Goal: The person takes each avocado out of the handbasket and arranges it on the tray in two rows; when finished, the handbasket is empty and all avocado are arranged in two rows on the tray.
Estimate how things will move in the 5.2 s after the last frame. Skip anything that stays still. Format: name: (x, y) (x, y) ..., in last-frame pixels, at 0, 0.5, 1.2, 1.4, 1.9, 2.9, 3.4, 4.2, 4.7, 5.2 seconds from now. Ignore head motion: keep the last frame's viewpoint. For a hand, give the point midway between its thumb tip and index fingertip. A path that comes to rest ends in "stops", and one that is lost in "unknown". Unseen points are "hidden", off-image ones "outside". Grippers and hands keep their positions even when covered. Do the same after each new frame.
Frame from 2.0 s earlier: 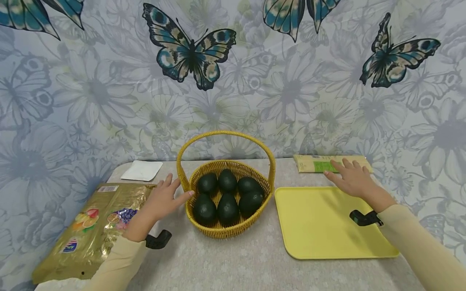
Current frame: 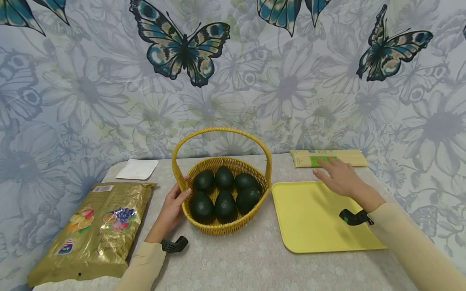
right hand: (309, 165) (300, 168) (273, 193) (266, 197) (245, 199) (232, 196) (233, 196) (228, 195) (226, 191) (228, 195)

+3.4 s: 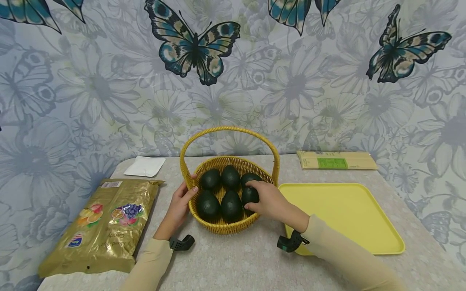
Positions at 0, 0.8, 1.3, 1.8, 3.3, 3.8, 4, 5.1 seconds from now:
dark green avocado: (251, 197) (248, 196) (248, 195) (247, 195) (287, 201) (293, 191) (292, 191) (289, 194)
right hand: (239, 195) (233, 193) (232, 190) (233, 194) (276, 197) (284, 185) (284, 185) (280, 186)

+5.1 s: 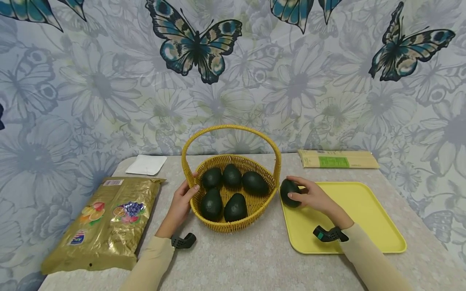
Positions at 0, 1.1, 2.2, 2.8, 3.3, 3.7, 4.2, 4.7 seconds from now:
right hand: (282, 185) (286, 183) (289, 179) (263, 192) (234, 192) (230, 194) (226, 203) (220, 204)

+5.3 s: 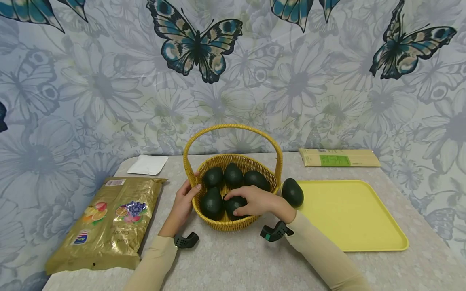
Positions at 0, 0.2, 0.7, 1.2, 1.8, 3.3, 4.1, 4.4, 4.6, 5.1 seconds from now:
dark green avocado: (237, 206) (236, 206) (236, 207) (236, 206) (236, 207) (236, 205) (249, 193) (262, 194) (274, 196) (307, 189)
right hand: (223, 207) (224, 207) (224, 207) (224, 207) (224, 207) (224, 203) (238, 188) (253, 188) (266, 189) (300, 182)

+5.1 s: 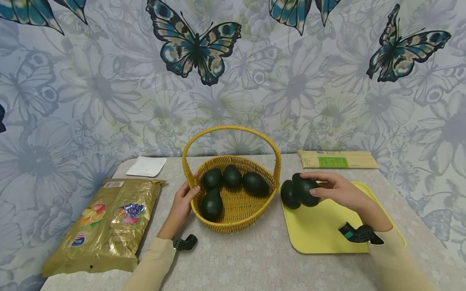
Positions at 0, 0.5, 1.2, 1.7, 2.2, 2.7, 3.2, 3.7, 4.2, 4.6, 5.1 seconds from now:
dark green avocado: (306, 190) (321, 185) (331, 189) stops
right hand: (299, 184) (314, 178) (322, 181) (321, 183) (322, 180) (321, 180) (324, 177) (333, 173) (331, 169) (310, 174) (261, 188)

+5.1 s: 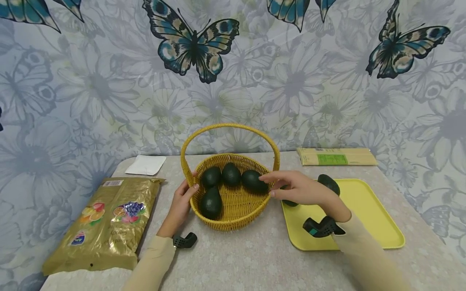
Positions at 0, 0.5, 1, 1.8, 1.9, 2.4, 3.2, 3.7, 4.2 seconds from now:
dark green avocado: (211, 204) (211, 204) (211, 205) (215, 208) (215, 208) (216, 209) (225, 203) (242, 194) (267, 190)
right hand: (260, 186) (219, 193) (204, 199) (202, 206) (203, 207) (202, 209) (211, 202) (230, 192) (258, 185)

